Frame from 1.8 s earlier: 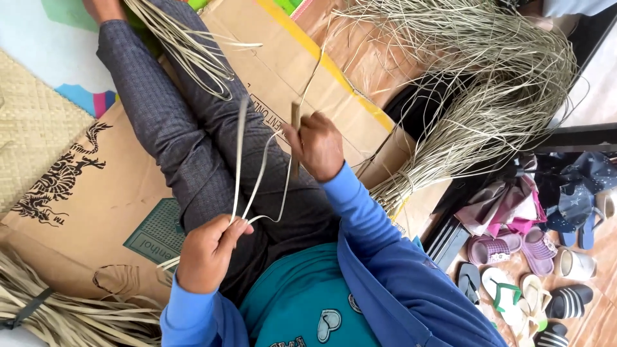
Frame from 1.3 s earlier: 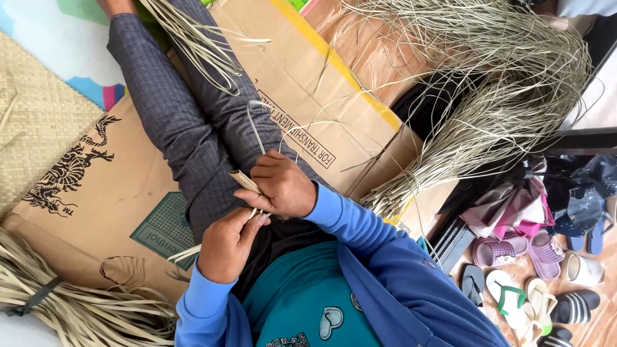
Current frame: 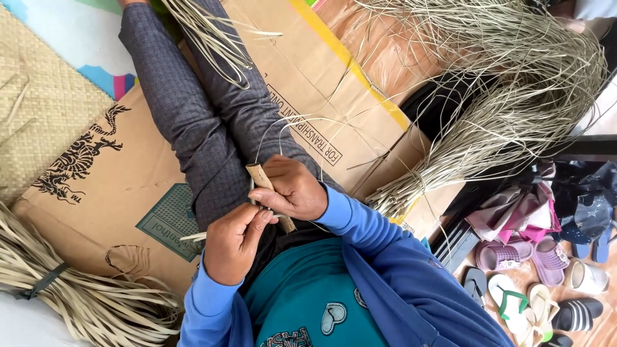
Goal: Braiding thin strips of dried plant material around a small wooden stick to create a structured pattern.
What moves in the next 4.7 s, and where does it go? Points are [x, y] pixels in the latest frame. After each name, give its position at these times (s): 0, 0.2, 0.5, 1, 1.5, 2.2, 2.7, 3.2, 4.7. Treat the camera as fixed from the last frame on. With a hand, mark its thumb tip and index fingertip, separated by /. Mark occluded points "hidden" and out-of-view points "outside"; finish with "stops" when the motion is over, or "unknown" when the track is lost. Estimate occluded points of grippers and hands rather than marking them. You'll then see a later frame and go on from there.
small wooden stick: [271, 197] [269, 195] [272, 165] [322, 116] [252, 185] [292, 119] [256, 198] [300, 122] [244, 207]
few thin dried plant strips: [260, 207] [263, 207] [268, 225] [232, 202] [246, 200] [233, 219] [242, 199] [227, 242] [225, 224]
left hand: [268, 214]/[269, 216] [268, 209]/[268, 221] [273, 239]/[272, 249] [238, 213]/[237, 232] [253, 201]/[250, 218] [225, 229]/[235, 244] [249, 202]/[244, 219] [204, 279]/[195, 304] [225, 233]/[214, 244]
right hand: [253, 195]/[275, 201] [250, 191]/[277, 199] [254, 157]/[278, 165] [316, 102]/[307, 112] [231, 177]/[258, 191] [276, 107]/[287, 123] [234, 183]/[267, 193] [288, 106]/[305, 122] [223, 195]/[220, 206]

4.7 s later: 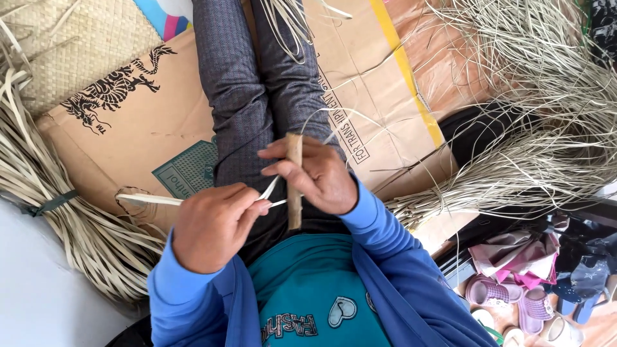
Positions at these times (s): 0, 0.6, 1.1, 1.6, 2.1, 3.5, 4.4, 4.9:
small wooden stick: [294, 181] [324, 155] [331, 144] [319, 147] [339, 153] [328, 151] [316, 146] [364, 110]
few thin dried plant strips: [270, 193] [259, 179] [248, 151] [306, 153] [314, 151] [309, 165] [305, 173] [274, 206]
left hand: [267, 202]/[252, 210] [209, 200]/[205, 212] [160, 163]/[152, 132] [303, 158]/[298, 160] [308, 159]/[303, 164] [302, 174]/[298, 186] [305, 177]/[288, 200] [265, 221]/[253, 238]
right hand: [280, 164]/[268, 174] [307, 139]/[329, 155] [317, 128]/[334, 143] [308, 130]/[316, 144] [329, 135]/[326, 152] [316, 137]/[314, 158] [298, 130]/[325, 146] [357, 91]/[368, 108]

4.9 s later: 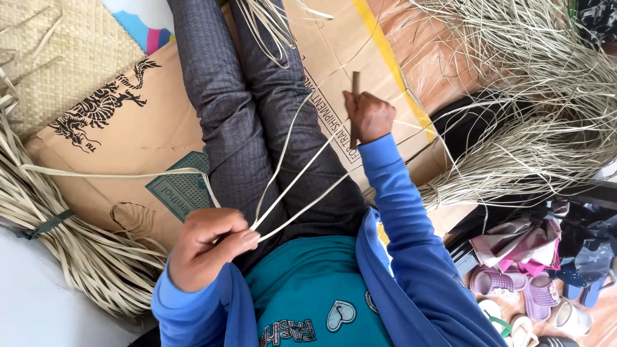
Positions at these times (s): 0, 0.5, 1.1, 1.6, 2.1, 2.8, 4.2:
small wooden stick: [355, 110] [300, 172] [278, 170] [321, 130] [367, 102] [282, 172] [294, 180]
few thin dried plant strips: [268, 214] [284, 187] [288, 197] [287, 210] [253, 216] [274, 200] [277, 182]
left hand: [256, 233]/[246, 250] [283, 189]/[271, 213] [286, 190]/[270, 208] [287, 218]/[265, 247] [252, 221]/[229, 248] [283, 198]/[260, 226] [282, 185]/[278, 205]
right hand: [346, 91]/[358, 108] [294, 153]/[287, 165] [263, 171]/[292, 173] [306, 118]/[327, 128] [362, 83]/[368, 100] [263, 159]/[289, 173] [277, 162]/[298, 181]

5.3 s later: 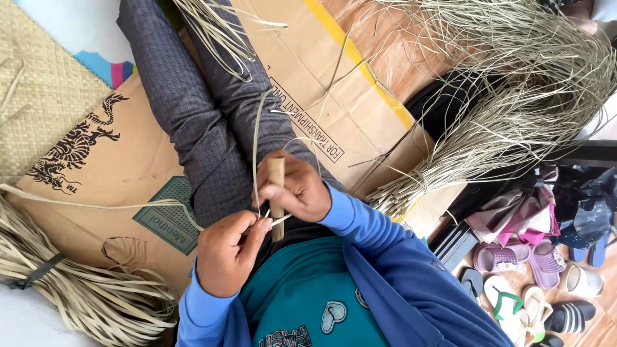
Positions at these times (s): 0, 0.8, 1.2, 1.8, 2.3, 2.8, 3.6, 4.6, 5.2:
small wooden stick: [277, 198] [299, 135] [323, 129] [271, 206] [309, 130] [299, 197] [289, 138] [314, 197] [301, 131]
few thin dried plant strips: [263, 213] [254, 256] [250, 199] [247, 203] [222, 252] [266, 217] [253, 256] [270, 204] [246, 242]
left hand: [266, 222]/[255, 235] [253, 275]/[225, 291] [246, 209]/[242, 220] [254, 210]/[251, 219] [210, 282]/[220, 281] [260, 228]/[264, 237] [255, 274]/[245, 291] [270, 204]/[271, 226] [231, 265]/[232, 281]
right hand: [265, 188]/[268, 204] [285, 120]/[300, 129] [314, 117]/[315, 125] [251, 198]/[277, 202] [297, 115]/[312, 124] [290, 188]/[280, 198] [279, 120]/[289, 125] [299, 192]/[286, 188] [288, 114]/[305, 131]

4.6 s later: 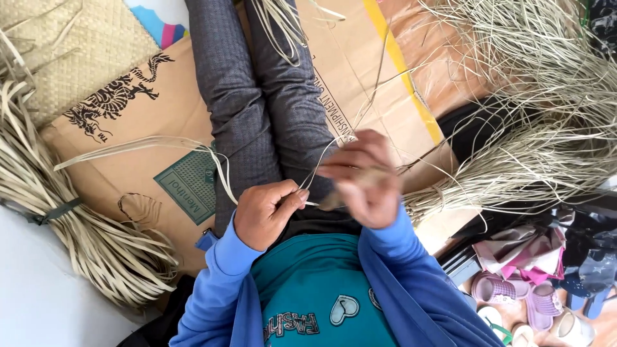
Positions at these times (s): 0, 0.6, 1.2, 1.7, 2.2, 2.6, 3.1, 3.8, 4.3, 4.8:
small wooden stick: [352, 188] [336, 124] [374, 171] [296, 178] [294, 177] [326, 152] [379, 113] [308, 163] [289, 164] [297, 152]
few thin dried plant strips: [305, 188] [269, 222] [284, 174] [284, 183] [278, 179] [273, 174] [265, 157] [286, 169] [273, 164] [282, 167]
left hand: [303, 188]/[298, 210] [259, 239]/[257, 256] [283, 174]/[277, 192] [286, 184]/[279, 197] [288, 179]/[277, 186] [256, 183]/[250, 195] [258, 162]/[262, 177] [282, 165]/[288, 180] [265, 166]/[262, 165] [274, 168]/[269, 175]
right hand: [340, 181]/[324, 175] [327, 104]/[339, 124] [374, 154]/[366, 138] [281, 165]/[287, 177] [277, 159]/[304, 181] [311, 136]/[334, 155] [377, 104]/[370, 103] [286, 163]/[279, 157] [273, 148]/[291, 172] [279, 139]/[293, 158]

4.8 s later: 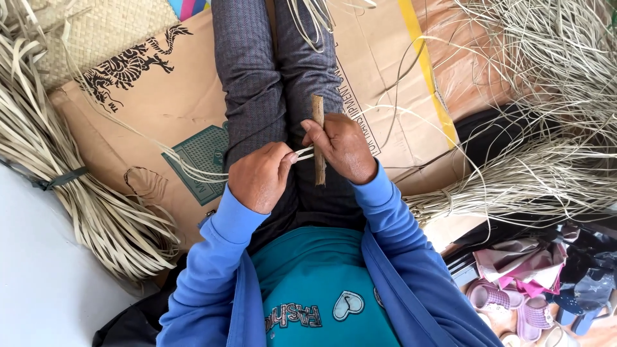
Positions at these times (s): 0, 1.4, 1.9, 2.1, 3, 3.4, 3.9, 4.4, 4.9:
small wooden stick: [319, 141] [387, 124] [312, 159] [309, 152] [383, 98] [316, 162] [351, 115] [395, 123] [294, 173]
few thin dried plant strips: [302, 154] [296, 165] [304, 169] [303, 171] [286, 178] [305, 162] [269, 208] [291, 168] [283, 181]
left hand: [293, 154]/[287, 161] [289, 166]/[284, 184] [302, 166]/[292, 182] [303, 169]/[291, 184] [275, 188]/[272, 202] [303, 159]/[299, 175] [263, 219]/[255, 240] [281, 170]/[276, 182] [276, 177]/[272, 185]
right hand: [304, 125]/[314, 147] [385, 106]/[368, 119] [298, 147]/[316, 162] [293, 143]/[317, 156] [379, 82]/[377, 92] [305, 144]/[315, 165] [338, 97]/[356, 119] [401, 106]/[376, 113] [279, 157]/[295, 174]

